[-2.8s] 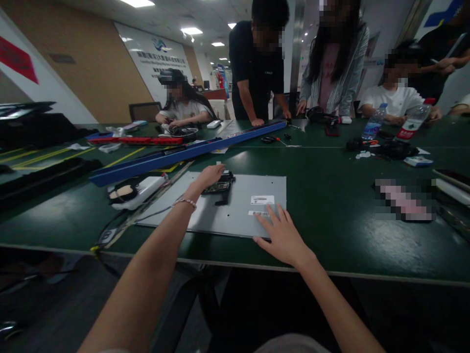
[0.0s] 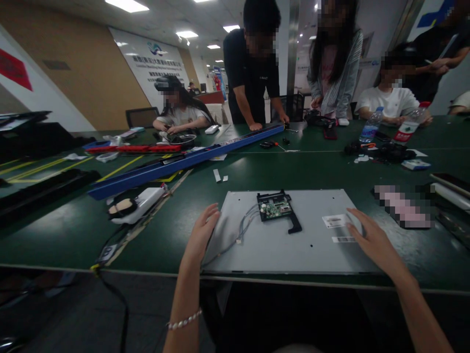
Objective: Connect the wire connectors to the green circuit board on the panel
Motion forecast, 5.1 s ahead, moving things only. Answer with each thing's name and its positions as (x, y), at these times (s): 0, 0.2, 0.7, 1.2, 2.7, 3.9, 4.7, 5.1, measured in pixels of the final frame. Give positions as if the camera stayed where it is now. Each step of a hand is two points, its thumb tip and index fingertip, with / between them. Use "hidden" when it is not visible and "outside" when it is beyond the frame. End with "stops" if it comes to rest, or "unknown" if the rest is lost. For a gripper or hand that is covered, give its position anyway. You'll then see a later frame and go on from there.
gray metal display panel: (286, 228) (290, 228) (301, 228) stops
green circuit board in black bracket: (276, 208) (276, 208) (276, 208) (276, 208) (302, 220) stops
small white tape piece: (225, 178) (225, 178) (225, 178) (225, 178) (225, 178) (226, 176) (305, 199) (306, 200)
left hand: (219, 214)/(218, 206) (226, 217)/(226, 207) (240, 222)/(238, 207) (238, 224)/(237, 210) (240, 227)/(240, 214) (226, 176)/(224, 179) (302, 198)/(300, 201) (303, 199)/(302, 201)
right hand: (350, 226)/(347, 211) (353, 227)/(350, 212) (357, 226)/(354, 210) (305, 215)/(297, 184) (315, 227)/(310, 195) (335, 230)/(329, 212) stops

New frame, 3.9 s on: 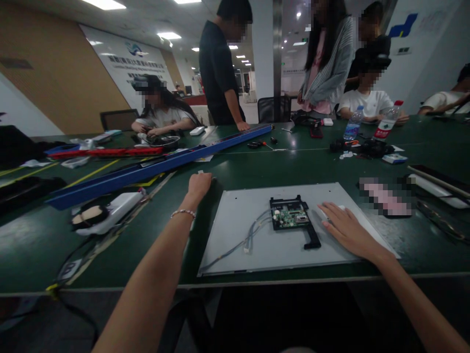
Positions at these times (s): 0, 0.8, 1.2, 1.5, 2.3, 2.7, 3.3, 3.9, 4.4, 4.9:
long white tape strip: (201, 173) (201, 173) (201, 173) (201, 173) (203, 176) (216, 187) (260, 223) (256, 225) (261, 233) (255, 224)
small white tape piece: (212, 177) (294, 196) stops
left hand: (212, 177)/(211, 181) (291, 196)/(290, 199) (292, 197)/(292, 199) (292, 198)/(292, 194) (209, 189)/(209, 183) (216, 183)/(220, 180) (250, 229)/(260, 208) (249, 232)/(253, 217) (259, 237)/(265, 230) (261, 233)/(260, 229)
right hand: (325, 226)/(318, 208) (323, 227)/(319, 209) (324, 226)/(318, 210) (324, 226)/(318, 211) (323, 228)/(318, 212) (324, 225)/(318, 209) (269, 233)/(257, 219) (270, 235)/(265, 237) (270, 239)/(266, 243) (265, 273)/(262, 243)

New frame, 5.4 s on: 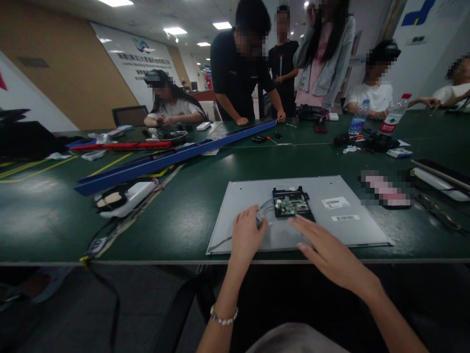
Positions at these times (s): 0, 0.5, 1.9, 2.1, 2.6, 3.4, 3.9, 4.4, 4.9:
gray metal display panel: (292, 213) (292, 213) (223, 203) stops
green circuit board in black bracket: (292, 205) (292, 205) (292, 205) (292, 205) (292, 205) (214, 183) stops
long white tape strip: (260, 216) (258, 213) (190, 205) (190, 205) (190, 205) (190, 205) (198, 180) (202, 166) (204, 170)
left hand: (263, 220)/(261, 211) (259, 216)/(259, 207) (246, 216)/(250, 211) (247, 217)/(251, 213) (243, 217)/(246, 207) (227, 193)/(219, 182) (183, 198)/(185, 199) (200, 167)/(202, 166) (213, 174)/(217, 172)
right hand: (300, 247)/(292, 223) (362, 224)/(358, 210) (260, 232)/(261, 211) (256, 236)/(254, 211) (253, 233)/(248, 209) stops

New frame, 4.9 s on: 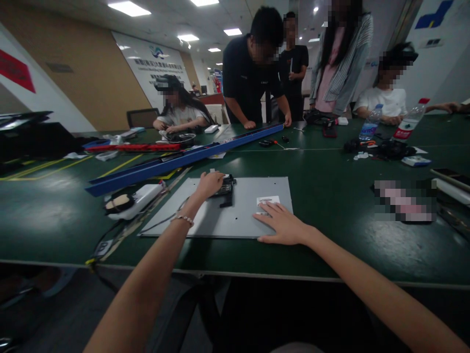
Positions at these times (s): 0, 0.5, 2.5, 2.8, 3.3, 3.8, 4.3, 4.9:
gray metal display panel: (226, 206) (226, 206) (226, 206) (226, 206) (241, 211) (261, 216) (271, 216) (290, 220)
left hand: (220, 177)/(224, 175) (226, 177)/(230, 177) (217, 188)/(212, 188) (218, 189)/(213, 189) (226, 191)/(218, 184) (195, 209)/(196, 204) (206, 210)/(205, 202) (231, 220)/(229, 208)

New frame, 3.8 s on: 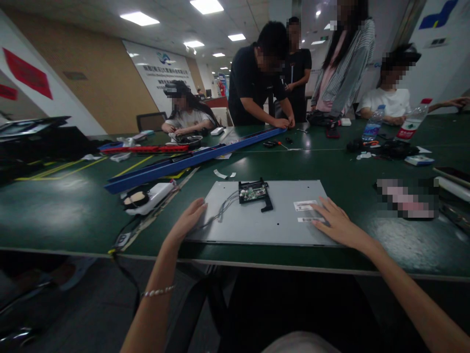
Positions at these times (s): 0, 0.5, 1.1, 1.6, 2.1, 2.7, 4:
gray metal display panel: (266, 211) (276, 211) (293, 215) stops
green circuit board in black bracket: (253, 193) (253, 193) (253, 193) (253, 193) (253, 193) (299, 202) (308, 209)
left hand: (205, 205)/(205, 200) (215, 205)/(214, 198) (238, 214)/(236, 204) (240, 216)/(237, 206) (270, 206)/(264, 180) (284, 214)/(281, 184) (292, 225)/(288, 193)
right hand: (314, 222)/(311, 206) (344, 227)/(338, 209) (363, 232)/(359, 215) stops

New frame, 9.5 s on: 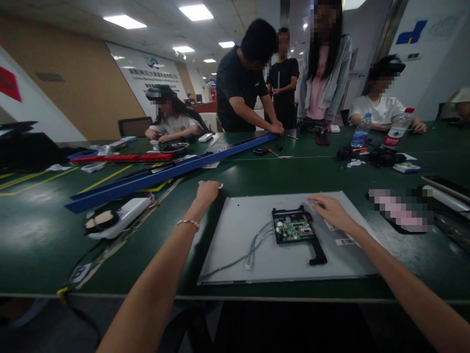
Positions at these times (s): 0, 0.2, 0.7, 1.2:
small white tape piece: (220, 185) (221, 184) (266, 190) (296, 203)
left hand: (217, 190)/(220, 189) (218, 186)/(220, 189) (263, 192)/(264, 194) (290, 207)/(293, 204)
right hand: (315, 204)/(306, 200) (317, 203)/(309, 199) (309, 204)/(300, 196) (295, 208)/(289, 204)

